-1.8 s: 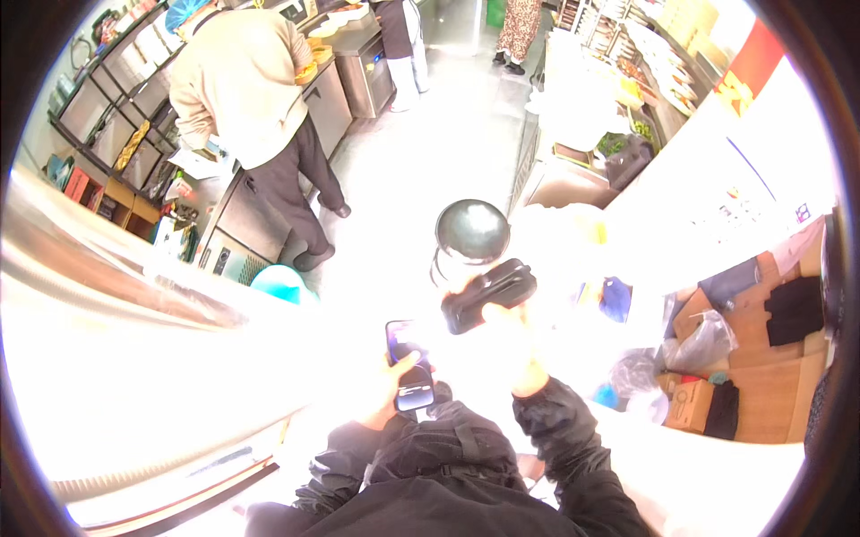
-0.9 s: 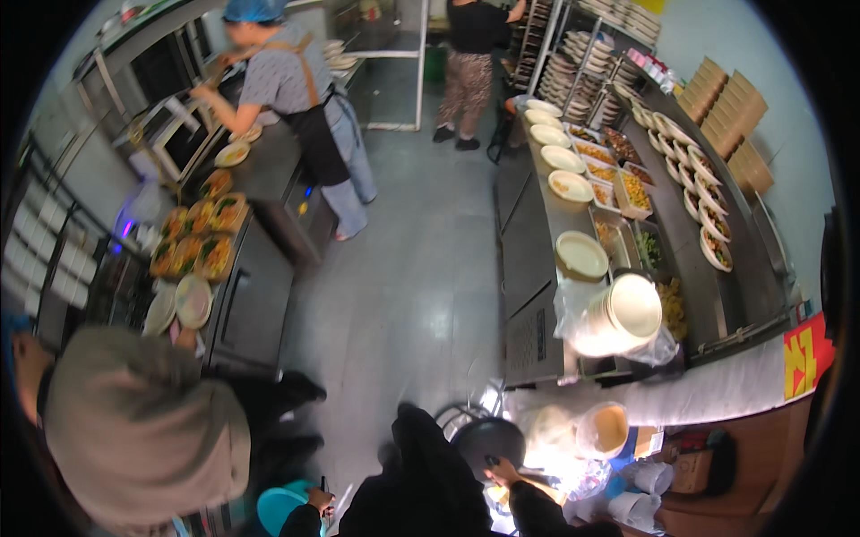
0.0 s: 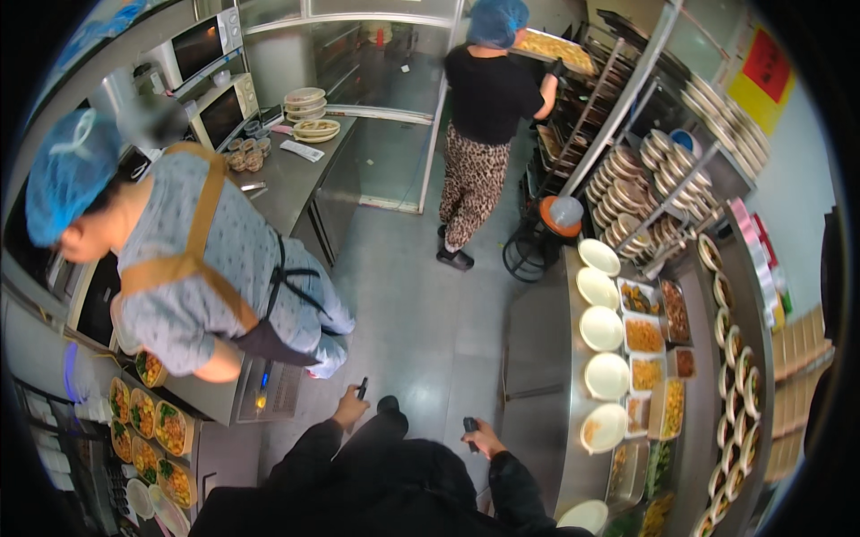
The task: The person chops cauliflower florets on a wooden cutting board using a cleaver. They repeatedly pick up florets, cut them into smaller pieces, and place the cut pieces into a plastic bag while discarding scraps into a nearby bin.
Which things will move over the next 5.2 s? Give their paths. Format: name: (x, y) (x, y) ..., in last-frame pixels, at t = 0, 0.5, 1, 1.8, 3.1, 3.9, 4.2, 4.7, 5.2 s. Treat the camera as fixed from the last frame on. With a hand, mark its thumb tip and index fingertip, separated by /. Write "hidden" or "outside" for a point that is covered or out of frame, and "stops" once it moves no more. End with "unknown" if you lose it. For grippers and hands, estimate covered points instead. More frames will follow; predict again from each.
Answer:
smartphone: (361, 389) (385, 239) (389, 176) (498, 120) (406, 58) (407, 29) (410, 9) (407, 10) (400, 11)
small black case: (472, 430) (442, 275) (406, 165) (515, 138) (444, 51) (405, 23) (400, 23) (412, 14) (408, 20)
left hand: (368, 403)/(358, 388) (384, 275)/(375, 267) (386, 214)/(380, 211) (494, 153)/(488, 154) (405, 78)/(397, 80) (411, 41)/(406, 44) (416, 16)/(410, 20) (408, 23)/(404, 26) (403, 25)/(400, 28)
right hand: (461, 438)/(466, 426) (442, 299)/(443, 286) (400, 193)/(406, 180) (514, 147)/(517, 155) (442, 56)/(442, 60) (405, 28)/(407, 24) (401, 30)/(400, 26) (413, 19)/(414, 19) (408, 26)/(409, 24)

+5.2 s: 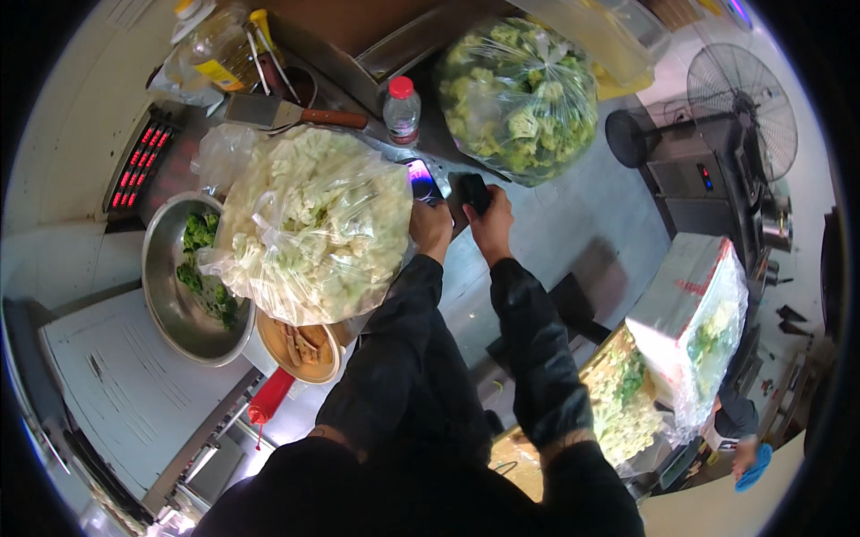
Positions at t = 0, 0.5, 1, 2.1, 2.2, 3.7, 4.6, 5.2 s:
smartphone: (425, 184) (470, 206) (547, 264) hidden hidden hidden hidden hidden
small black case: (474, 192) (490, 180) (490, 180) hidden hidden hidden hidden hidden
cleaver with wooden handle: (503, 443) (503, 443) (550, 425) (530, 444) (532, 442) (579, 418) (565, 420) (569, 415)
cauliflower chunk: hidden hidden hidden (620, 415) (613, 421) (578, 408) (581, 406) (590, 399)
left hand: (440, 198)/(424, 200) (443, 211)/(418, 177) (573, 361)/(582, 358) (634, 410)/(631, 407) (622, 418)/(620, 416) (581, 402)/(586, 400) (576, 404)/(584, 411) (577, 397)/(583, 398)
right hand: (465, 207)/(487, 185) (487, 276)/(506, 259) (529, 418)/(538, 427) (529, 443)/(526, 438) (529, 442)/(526, 438) (568, 422)/(558, 417) (556, 419)/(550, 408) (559, 413)/(552, 403)

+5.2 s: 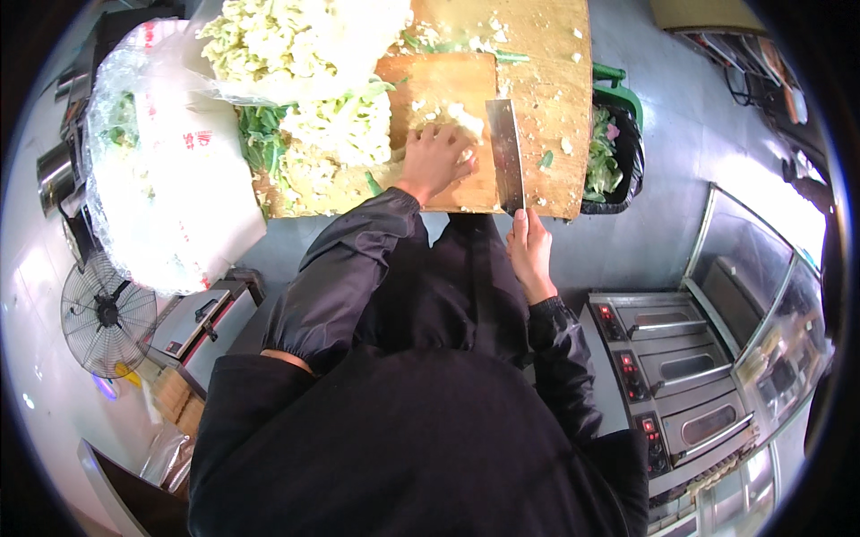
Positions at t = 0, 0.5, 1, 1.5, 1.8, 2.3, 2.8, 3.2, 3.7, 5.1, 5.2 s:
cleaver with wooden handle: (505, 156) (501, 133) (600, 160) (442, 115) (432, 114) (411, 111) (411, 111) (411, 111) (411, 111) (386, 123) (377, 134)
clear plastic bag of cut cauliflower: (298, 46) (298, 46) (298, 46) (298, 46) (291, 18) (239, 15) (260, 16) (278, 35) stops
cauliflower chunk: (450, 124) (249, 28) hidden hidden hidden hidden hidden hidden hidden hidden hidden
large partial cauliflower head: (347, 128) (347, 128) (347, 128) (347, 128) (347, 128) (347, 128) (347, 128) (347, 128) (269, 112) (242, 123) (242, 123)
small cauliflower floret: hidden hidden hidden hidden hidden (247, 124) (247, 124) (247, 124) (233, 187) (361, 126) (360, 129)
left hand: (470, 163)/(461, 146) (272, 20)/(250, 22) (256, 43)/(232, 30) (278, 119)/(241, 105) (200, 48)/(188, 53) (108, 43)/(112, 40) (164, 65)/(170, 56) (279, 127)/(270, 118) (261, 184)/(257, 181) (374, 138)/(362, 128) (377, 136)/(364, 130)
right hand: (516, 211)/(511, 224) (509, 175)/(495, 190) (600, 196)/(584, 209) (469, 174)/(471, 148) (327, 69)/(317, 44) outside outside (366, 133)/(389, 99) (298, 140)/(322, 111) (423, 167)/(429, 180) (416, 176)/(424, 185)

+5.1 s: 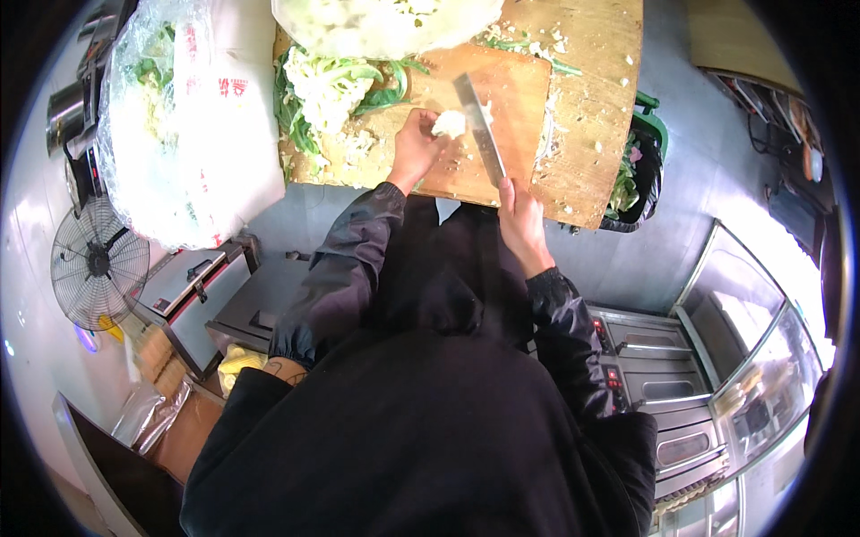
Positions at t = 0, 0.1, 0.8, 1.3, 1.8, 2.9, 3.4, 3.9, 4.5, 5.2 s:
cleaver with wooden handle: (480, 129) (470, 138) (526, 138) (486, 137) (481, 144) (487, 132) (483, 131) (506, 130) stops
large partial cauliflower head: (327, 89) (327, 89) (327, 89) (327, 89) (327, 89) (327, 89) (327, 89) (314, 98) (327, 96) (352, 116)
small cauliflower floret: (449, 124) (447, 127) (468, 117) hidden hidden hidden hidden hidden hidden hidden
tiny cauliflower floret: hidden hidden hidden hidden (387, 133) (426, 98) (295, 82) hidden hidden hidden
left hand: (448, 136)/(436, 122) (452, 135)/(438, 125) (473, 137)/(473, 110) outside (390, 142)/(389, 126) (428, 106)/(417, 104) (323, 71)/(301, 53) (331, 120)/(326, 78) (349, 128)/(341, 96) (340, 123)/(311, 109)
right hand: (502, 180)/(501, 192) (495, 187)/(496, 196) (530, 187)/(518, 210) (510, 176)/(503, 201) (505, 186)/(501, 207) (500, 181)/(508, 173) (455, 172)/(454, 142) (347, 126)/(342, 86) (359, 123)/(349, 94) (353, 120)/(367, 93)

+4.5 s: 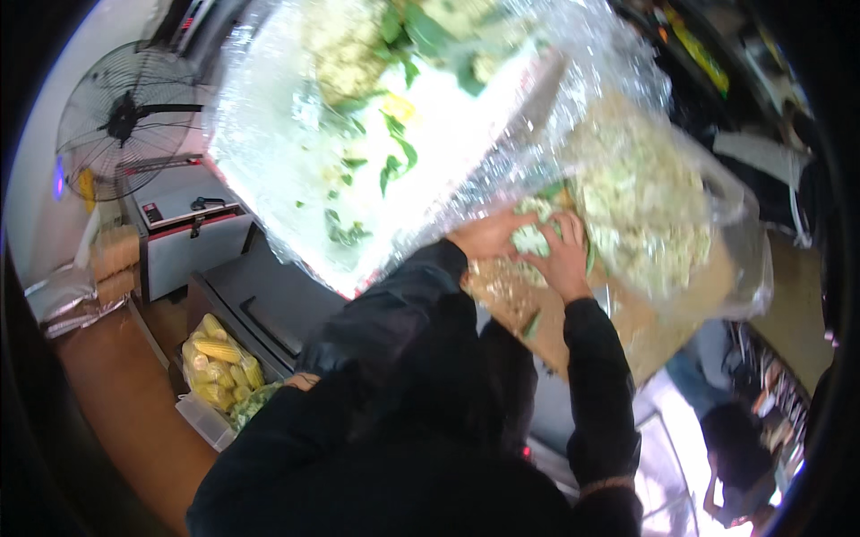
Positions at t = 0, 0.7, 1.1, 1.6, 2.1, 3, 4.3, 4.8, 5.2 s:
cleaver with wooden handle: (593, 317) (593, 317) (593, 317) (593, 317) (593, 317) (593, 317) (578, 328) (585, 296) (579, 330)
large partial cauliflower head: (535, 228) (531, 255) (533, 205) (526, 210) stops
cauliflower floret cluster: hidden (499, 213) (489, 235) (545, 279) (547, 281) (558, 236) stops
cauliflower floret: hidden hidden hidden hidden hidden (584, 305) (587, 302) (582, 297) (564, 291)
left hand: (515, 255)/(532, 225) (507, 240)/(493, 205) (486, 255)/(475, 225) (537, 301)/(558, 246) (548, 300)/(567, 268) (547, 256)/(570, 229) (593, 304)/(588, 288) (589, 294)/(587, 279) (567, 298)/(559, 276)
right hand: (524, 257)/(538, 229) (524, 253)/(552, 243) (523, 214)/(538, 192) (541, 298)/(558, 278) (547, 294)/(562, 272) (586, 306)/(591, 295) (576, 375)/(566, 373) (588, 344)/(576, 349) (578, 377)/(571, 375)

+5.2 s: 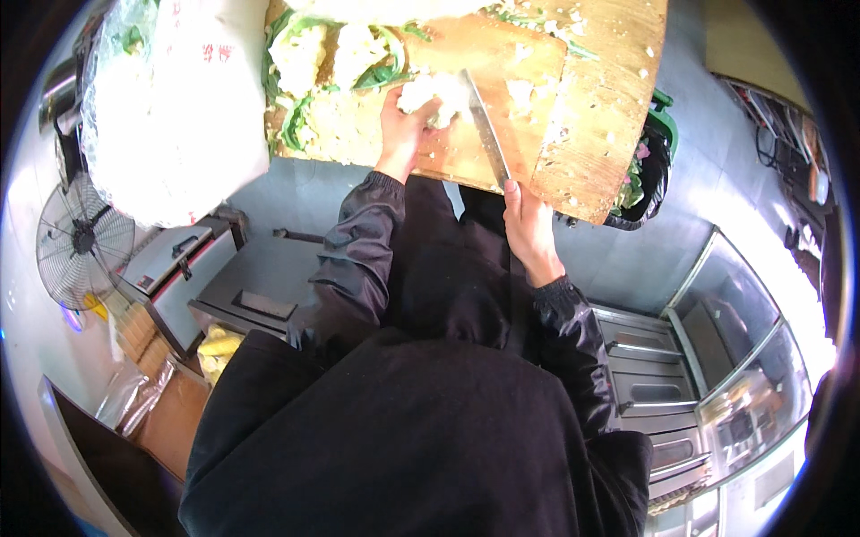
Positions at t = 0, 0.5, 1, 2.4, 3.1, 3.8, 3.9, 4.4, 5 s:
cleaver with wooden handle: (486, 129) (478, 144) (528, 142) (494, 120) (496, 135) (495, 136) (488, 141) (475, 146) (479, 151)
cauliflower floret cluster: (360, 54) (360, 54) (360, 54) (366, 48) (452, 79) (450, 108) (450, 108) (447, 116) (430, 110)
cauliflower floret: (433, 98) (431, 93) (460, 87) hidden hidden hidden hidden hidden hidden
left hand: (436, 101)/(418, 88) (438, 104)/(417, 89) (504, 120)/(488, 93) (368, 66)/(344, 38) (448, 109)/(442, 87) (442, 117)/(437, 97) (445, 120)/(434, 103) (444, 114)/(430, 108) (451, 114)/(436, 98)
right hand: (508, 181)/(507, 185) (494, 179)/(502, 185) (552, 181)/(540, 214) (512, 168)/(503, 197) (512, 193)/(504, 210) (513, 188)/(510, 199) (508, 199)/(507, 206) (496, 205)/(498, 205) (505, 209)/(504, 208)

